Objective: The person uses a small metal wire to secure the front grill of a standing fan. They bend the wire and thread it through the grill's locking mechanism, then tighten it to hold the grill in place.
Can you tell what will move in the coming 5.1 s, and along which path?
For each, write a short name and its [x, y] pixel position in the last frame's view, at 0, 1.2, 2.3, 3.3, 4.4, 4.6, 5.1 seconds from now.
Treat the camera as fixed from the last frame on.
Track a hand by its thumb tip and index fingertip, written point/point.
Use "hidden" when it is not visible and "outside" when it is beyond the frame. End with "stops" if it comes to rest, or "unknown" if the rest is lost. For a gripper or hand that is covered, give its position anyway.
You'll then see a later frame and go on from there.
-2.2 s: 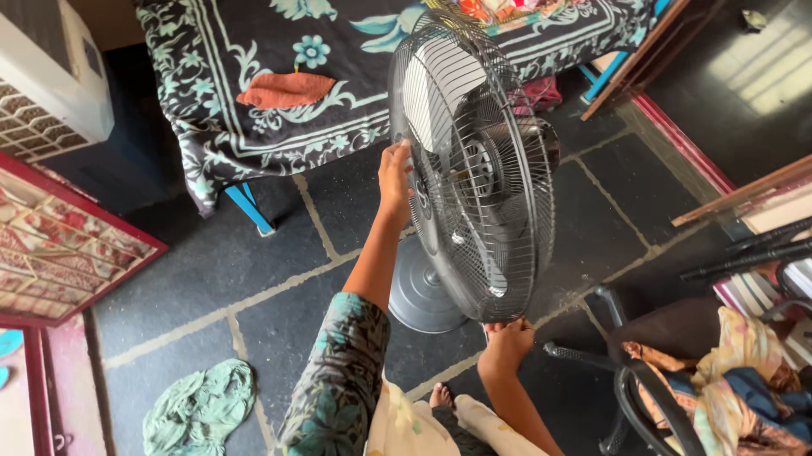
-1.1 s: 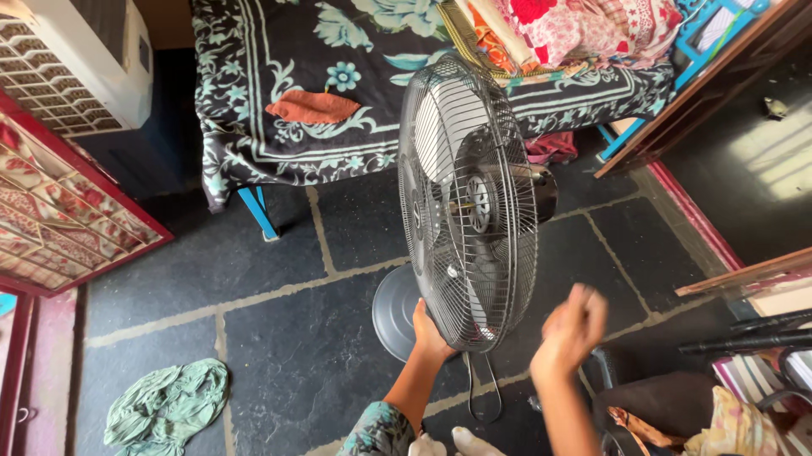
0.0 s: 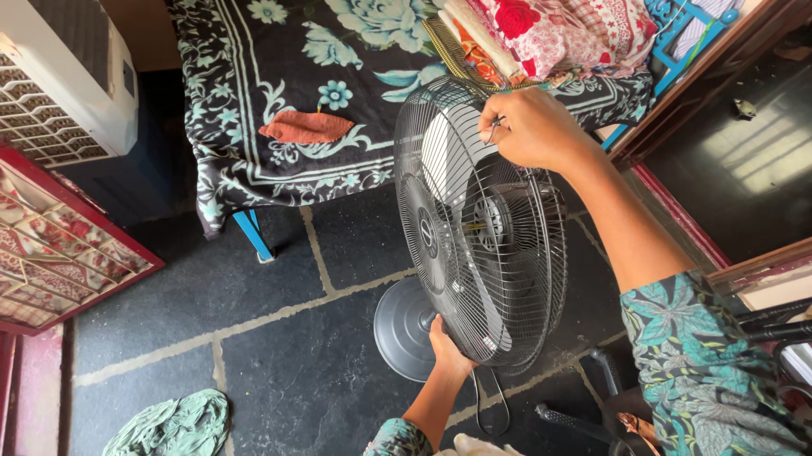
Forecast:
wire fan grill: [463, 225] [468, 228] [457, 231] [459, 245] [460, 239] stops
small metal wire: [495, 125] [493, 125] [535, 382] [508, 373] [501, 362] stops
left hand: [437, 298]/[471, 281] [431, 300]/[463, 288] [432, 316]/[445, 309] [447, 328]/[447, 318] [488, 356]/[439, 328] stops
right hand: [488, 131]/[485, 130] [482, 131]/[483, 131] [521, 346]/[522, 353] [502, 334]/[496, 335] [487, 339]/[497, 354] [485, 339]/[494, 356] [484, 348]/[485, 354]

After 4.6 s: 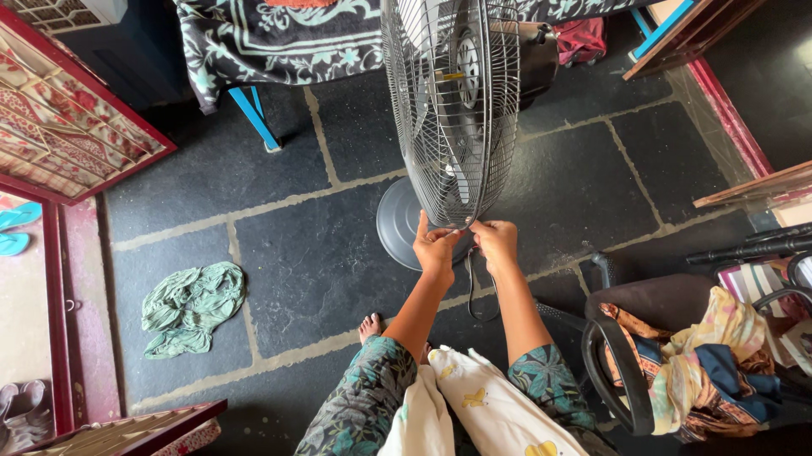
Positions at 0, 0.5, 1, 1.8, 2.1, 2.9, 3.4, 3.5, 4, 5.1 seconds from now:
small metal wire: [469, 224] [467, 228] [468, 228] [465, 232] [468, 226] [465, 232] [472, 228] [471, 229] [472, 228] [468, 243]
left hand: [463, 225]/[421, 202] [458, 224]/[421, 202] [449, 222]/[448, 198] [449, 223]/[432, 199] [444, 223]/[431, 198] [442, 227]/[427, 200] [443, 227]/[428, 205] [443, 228]/[427, 206] [445, 231]/[437, 203] [457, 234]/[422, 208]
right hand: [457, 202]/[465, 219] [456, 212]/[457, 219] [455, 207]/[452, 212] [458, 210]/[455, 207] [455, 207]/[454, 201] [453, 214]/[463, 205] [456, 210]/[480, 198] [455, 211]/[481, 198] [456, 215]/[484, 196] [459, 236]/[456, 233]

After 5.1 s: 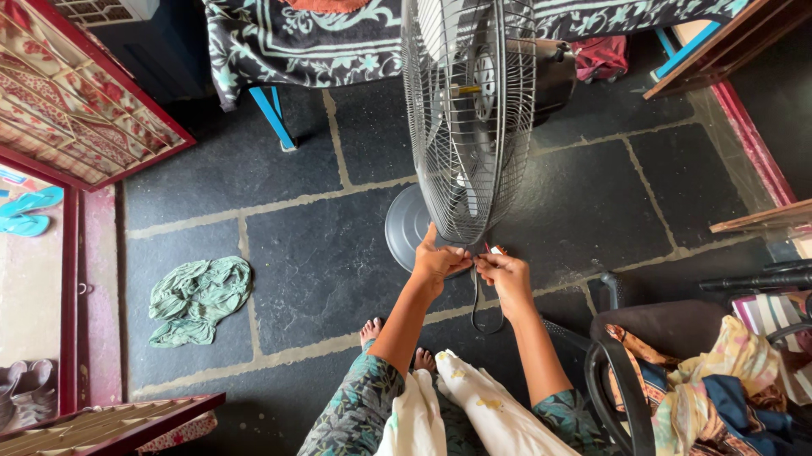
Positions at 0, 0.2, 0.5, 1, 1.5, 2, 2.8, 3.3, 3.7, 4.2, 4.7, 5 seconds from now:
small metal wire: [477, 256] [471, 252] [466, 249] [471, 255] [473, 258] [459, 246] [465, 251] stops
left hand: [467, 246]/[433, 218] [465, 236]/[430, 224] [457, 227]/[431, 220] [468, 229]/[441, 218] [471, 234]/[444, 222] [466, 244]/[457, 233] [474, 240]/[470, 243] [461, 234]/[463, 243] [455, 240]/[464, 252] [459, 240]/[460, 245] stops
right hand: [468, 249]/[465, 245] [464, 249]/[463, 247] [461, 246]/[461, 243] [458, 246]/[459, 243] [463, 250]/[464, 243] [454, 228]/[453, 236] [455, 246]/[455, 253] [449, 241]/[446, 245] [452, 225]/[449, 230] [461, 229]/[479, 237] [466, 231]/[468, 238] [463, 244]/[458, 249]

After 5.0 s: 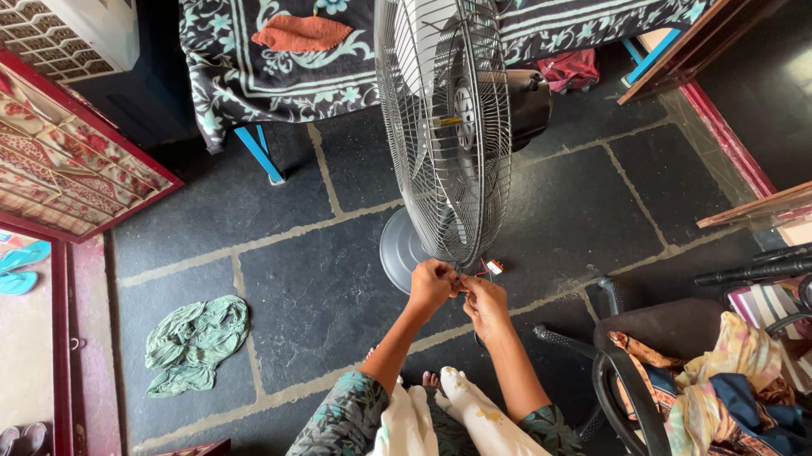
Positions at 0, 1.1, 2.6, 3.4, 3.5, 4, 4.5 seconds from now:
left hand: [458, 265]/[457, 268] [438, 259]/[443, 263] [458, 260]/[458, 260] [463, 262]/[462, 262] stops
right hand: [459, 267]/[454, 273] [469, 255]/[465, 263] [461, 252]/[462, 241] [458, 254]/[455, 253] [461, 256]/[464, 255] stops

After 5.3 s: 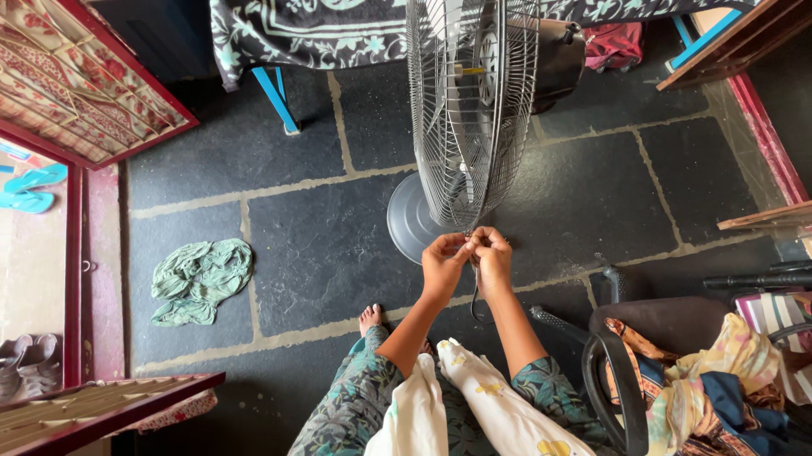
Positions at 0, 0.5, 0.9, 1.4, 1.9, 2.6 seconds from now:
left hand: [475, 235]/[471, 231] [463, 232]/[459, 221] [459, 227]/[453, 216] [473, 229]/[467, 219] [466, 224]/[467, 224] [453, 222]/[454, 227]
right hand: [466, 230]/[469, 220] [468, 215]/[470, 210] [465, 208]/[469, 206] [467, 207]/[467, 206] [461, 209]/[462, 209] [469, 203]/[469, 207]

